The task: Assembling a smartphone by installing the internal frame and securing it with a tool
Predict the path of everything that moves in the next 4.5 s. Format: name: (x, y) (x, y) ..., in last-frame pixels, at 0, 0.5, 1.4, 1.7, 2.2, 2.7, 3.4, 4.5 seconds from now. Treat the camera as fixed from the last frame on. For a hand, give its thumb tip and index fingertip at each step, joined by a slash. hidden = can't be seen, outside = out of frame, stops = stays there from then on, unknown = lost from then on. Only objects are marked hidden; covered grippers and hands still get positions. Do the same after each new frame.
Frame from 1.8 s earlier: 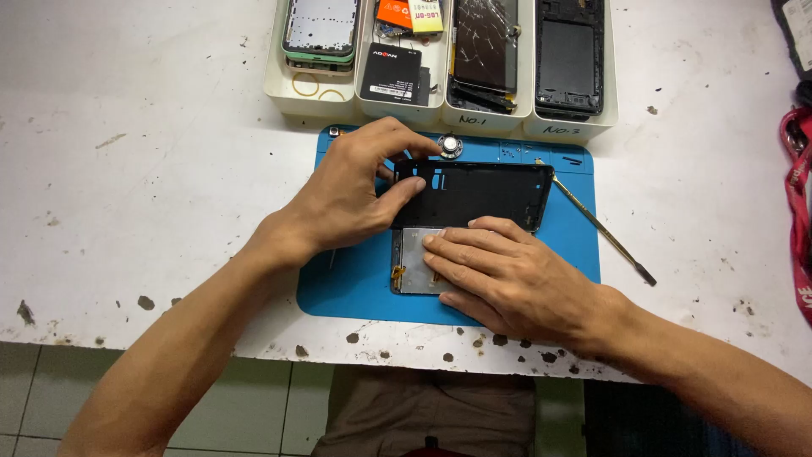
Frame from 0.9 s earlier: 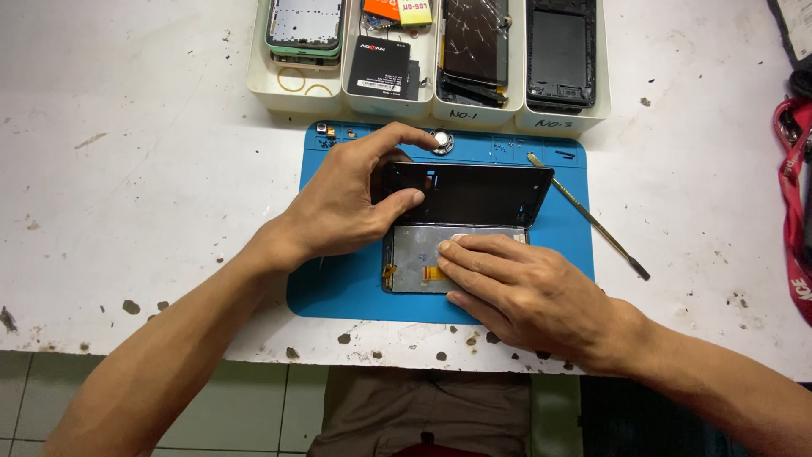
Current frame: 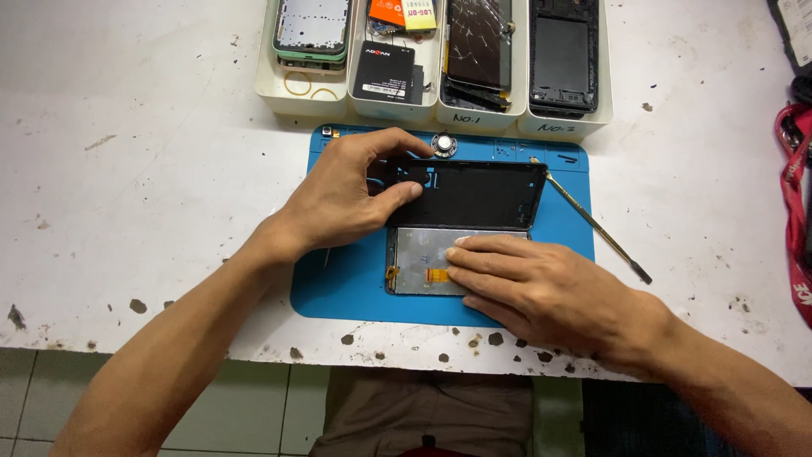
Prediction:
black phone internal frame: (462, 194) (464, 192) (468, 198) (466, 197) (465, 196) (478, 176) (472, 185) (462, 179)
left hand: (416, 186)/(433, 159) (403, 170)/(414, 142) (501, 334)/(460, 265) (500, 334)/(460, 265) (503, 334)/(460, 266) (500, 334)/(460, 267) (478, 324)/(459, 276) (414, 302)/(402, 280)
right hand: (465, 302)/(446, 272) (537, 187)/(541, 135) (520, 199)/(520, 173) (519, 195)/(520, 171) (518, 193)/(522, 166) (535, 175)/(537, 145) (524, 184)/(523, 152) (519, 225)/(520, 138)

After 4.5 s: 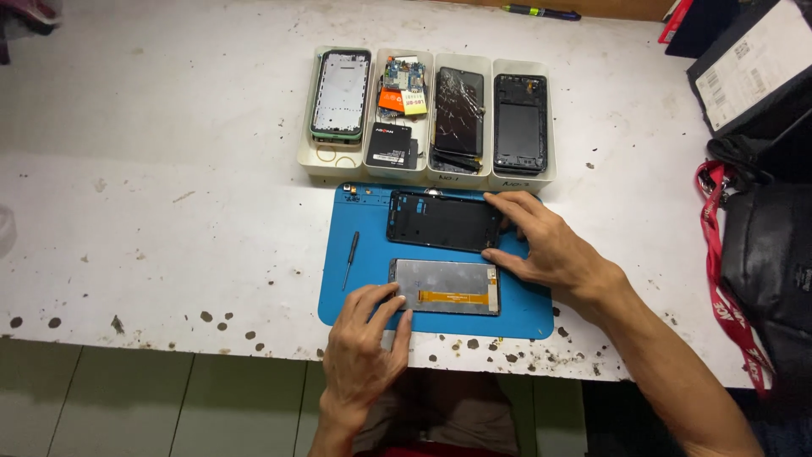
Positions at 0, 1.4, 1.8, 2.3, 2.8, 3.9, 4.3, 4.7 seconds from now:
left hand: (409, 313)/(399, 297) (388, 200)/(397, 177) (383, 192)/(398, 181) (384, 201)/(393, 203) (373, 192)/(375, 203) (379, 184)/(388, 178) (374, 192)/(376, 198) (388, 203)/(382, 214)

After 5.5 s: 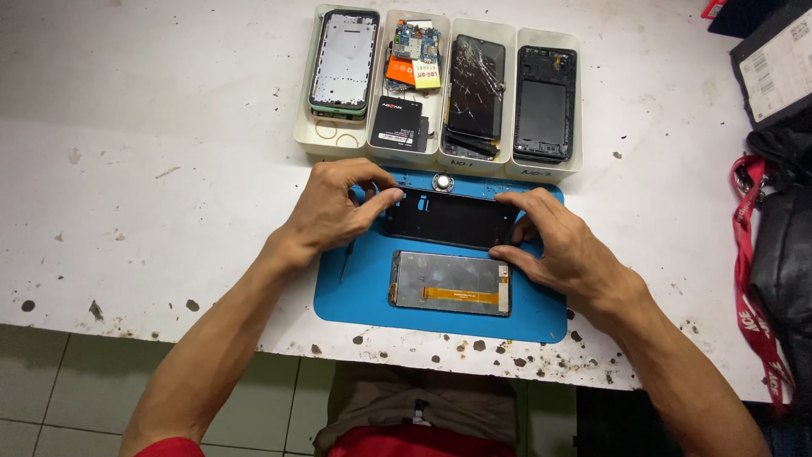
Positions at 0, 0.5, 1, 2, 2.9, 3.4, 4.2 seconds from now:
black phone internal frame: (449, 220) (464, 222) (469, 230) (474, 233) (481, 255) (485, 253) (469, 238)
left hand: (400, 188)/(398, 186) (397, 196)/(412, 193) (405, 220)/(417, 205) (410, 211)/(419, 215) (401, 210)/(393, 227) (399, 187)/(383, 216) (417, 220)/(434, 196)
right hand: (499, 247)/(498, 191) (513, 225)/(508, 216) (522, 230)/(523, 227) (525, 238)/(524, 240) (528, 226)/(519, 240) (544, 220)/(530, 235) (526, 216)/(512, 227)

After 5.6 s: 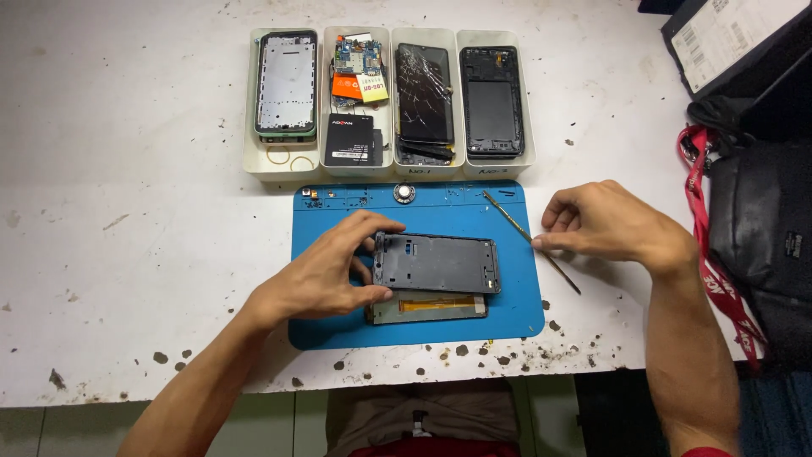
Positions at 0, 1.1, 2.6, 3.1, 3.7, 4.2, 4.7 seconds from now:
black phone internal frame: (435, 264) (442, 268) (442, 267) (443, 273) (438, 270) (441, 261) (437, 235)
thin metal pry tool: (532, 242) (544, 237) (553, 224) (540, 251) (516, 244) (534, 258) (526, 228)
left hand: (391, 297)/(406, 233) (431, 236)/(435, 226) (406, 246)/(402, 201) (397, 298)/(393, 236) (390, 298)/(390, 232) (389, 290)/(389, 225) (388, 338)/(382, 273)
right hand: (535, 249)/(546, 241) (556, 241)/(552, 249) (556, 233)/(560, 236) (528, 260)/(510, 247) (491, 276)/(482, 249) (507, 299)/(492, 232) (497, 266)/(485, 219)

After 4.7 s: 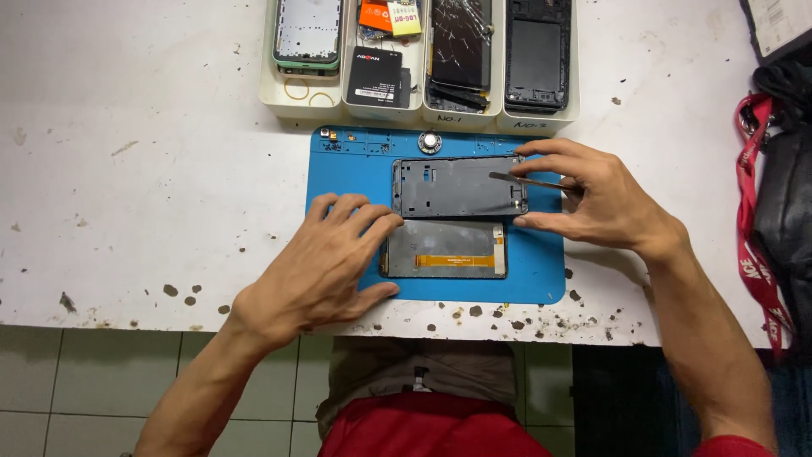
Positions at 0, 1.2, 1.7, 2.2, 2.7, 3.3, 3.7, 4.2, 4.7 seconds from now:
black phone internal frame: (459, 188) (444, 203) stops
thin metal pry tool: (558, 187) (542, 201) (504, 189) (423, 174) stops
phone display panel with orange flex cable: (444, 249) (450, 267) stops
left hand: (399, 291)/(398, 223) (394, 225)/(412, 165) (394, 235)/(397, 160) (397, 231)/(386, 175) stops
right hand: (521, 226)/(513, 174) (504, 232)/(498, 175) (494, 187)/(480, 181) (441, 171)/(428, 173) stops

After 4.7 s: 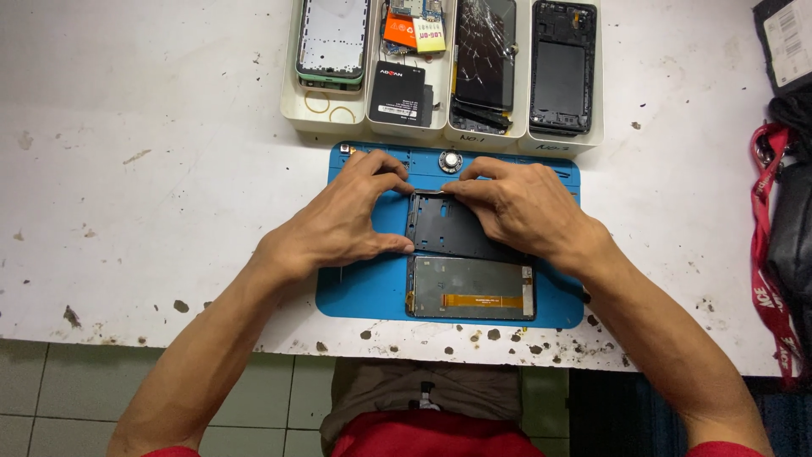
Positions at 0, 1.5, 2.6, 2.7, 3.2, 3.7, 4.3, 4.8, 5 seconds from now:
thin metal pry tool: (440, 192) (491, 198) (512, 149) (505, 157) (469, 183) (440, 193) stops
left hand: (416, 251)/(409, 196) (420, 243)/(419, 238) (378, 201)/(407, 189) (352, 176)/(382, 148) (398, 225)/(409, 199) (413, 257)/(418, 229) (393, 249)/(415, 236) (378, 247)/(419, 236) (376, 246)/(419, 237)
right hand: (463, 190)/(450, 193) (467, 197)/(449, 200) (511, 160)/(495, 144) (503, 166)/(493, 156) (478, 192)/(460, 174) (458, 202)/(438, 183) (461, 192)/(437, 191) stops

